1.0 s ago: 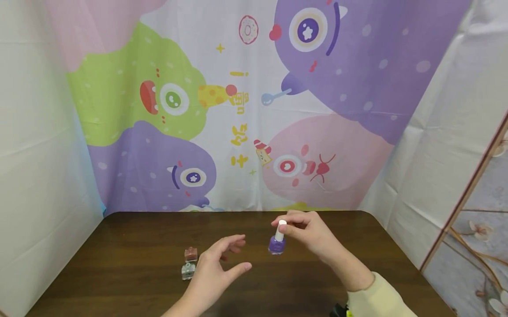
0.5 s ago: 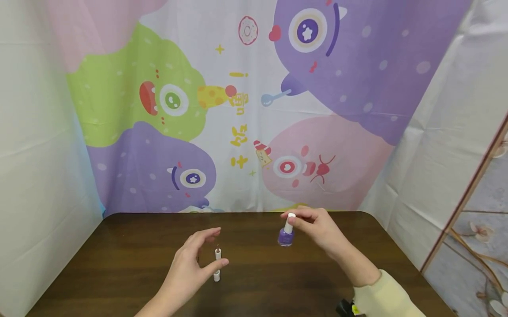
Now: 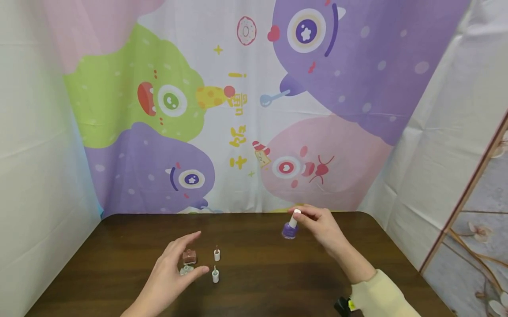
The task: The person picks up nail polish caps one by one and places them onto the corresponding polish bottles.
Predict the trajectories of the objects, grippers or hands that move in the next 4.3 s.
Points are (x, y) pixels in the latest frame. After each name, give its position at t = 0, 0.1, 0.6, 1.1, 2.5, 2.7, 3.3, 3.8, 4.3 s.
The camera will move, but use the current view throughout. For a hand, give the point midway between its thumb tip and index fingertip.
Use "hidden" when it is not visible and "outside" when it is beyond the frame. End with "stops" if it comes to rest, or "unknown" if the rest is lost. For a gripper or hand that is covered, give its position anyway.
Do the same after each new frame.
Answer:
purple nail polish bottle with white cap: (291, 227) (292, 227) (291, 230) (291, 233) (294, 244) stops
left hand: (206, 246) (202, 247) (188, 252) (182, 255) (189, 269) stops
right hand: (286, 211) (287, 211) (287, 214) (286, 217) (287, 228) (288, 228) (290, 225) (286, 218) (278, 215)

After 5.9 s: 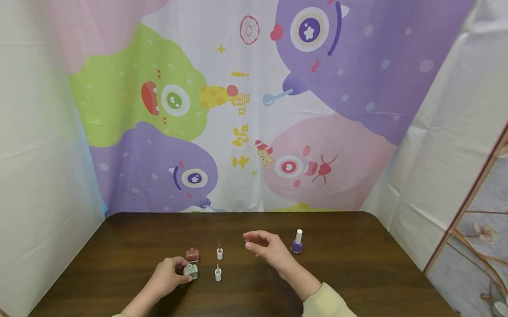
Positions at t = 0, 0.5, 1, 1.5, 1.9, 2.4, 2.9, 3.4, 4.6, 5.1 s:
silver-green glitter nail polish bottle: (190, 271) (190, 271) (190, 271) (190, 271) (190, 271) (190, 271) (191, 271) (191, 272) (194, 266) (196, 260)
white polish cap with pale green brush: (218, 275) (218, 275) (218, 275) (218, 275) (218, 275) (218, 274) (218, 274) (216, 275) (240, 257) (251, 251)
right hand: (243, 236) (233, 248) (227, 260) (223, 266) (219, 268) (216, 271) (218, 270) (216, 271) (237, 255) (248, 249)

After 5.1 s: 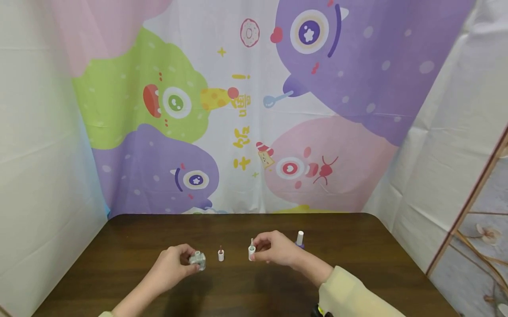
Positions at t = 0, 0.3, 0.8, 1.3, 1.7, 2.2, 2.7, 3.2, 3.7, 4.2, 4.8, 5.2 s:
silver-green glitter nail polish bottle: (198, 261) (200, 257) (207, 248) (215, 237) (225, 235) (239, 240) (248, 243) (253, 248) (256, 254) (256, 257) stops
white polish cap with pale green brush: (252, 252) (257, 248) (264, 240) (272, 227) (282, 220) (289, 212) (286, 213) (285, 218) (282, 230) (284, 236) (284, 240) (284, 243)
left hand: (199, 257) (202, 254) (209, 244) (216, 234) (226, 232) (238, 237) (246, 240) (253, 244) (256, 250) (256, 253) stops
right hand: (249, 250) (254, 247) (261, 239) (267, 226) (276, 220) (284, 214) (282, 214) (282, 219) (279, 228) (279, 234) (278, 237) (279, 239)

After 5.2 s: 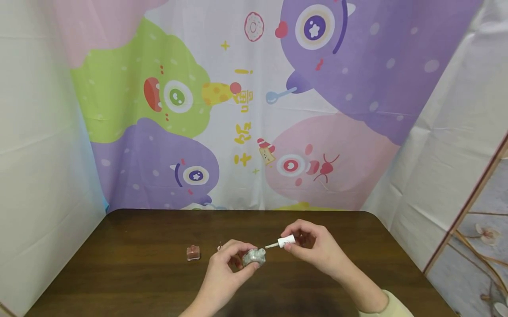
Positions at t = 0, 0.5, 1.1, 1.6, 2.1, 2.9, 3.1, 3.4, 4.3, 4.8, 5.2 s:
silver-green glitter nail polish bottle: (255, 257) (255, 258) (255, 260) (256, 261) (257, 262) (260, 263) (262, 264) (263, 264) stops
white polish cap with pale green brush: (286, 240) (284, 244) (279, 247) (276, 250) (274, 251) (273, 250) (272, 250) (271, 248) stops
right hand: (280, 237) (278, 240) (273, 244) (270, 246) (267, 247) (265, 248) stops

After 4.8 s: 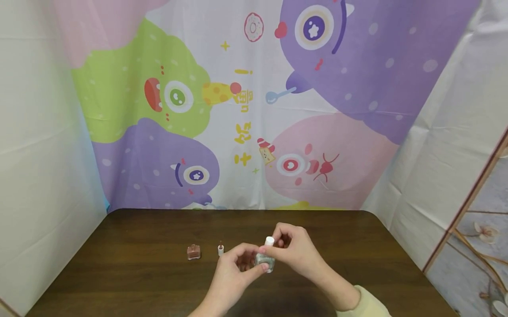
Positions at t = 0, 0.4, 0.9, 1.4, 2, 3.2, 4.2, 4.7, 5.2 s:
right hand: (265, 244) (264, 243) (263, 231) (263, 238) (264, 239) stops

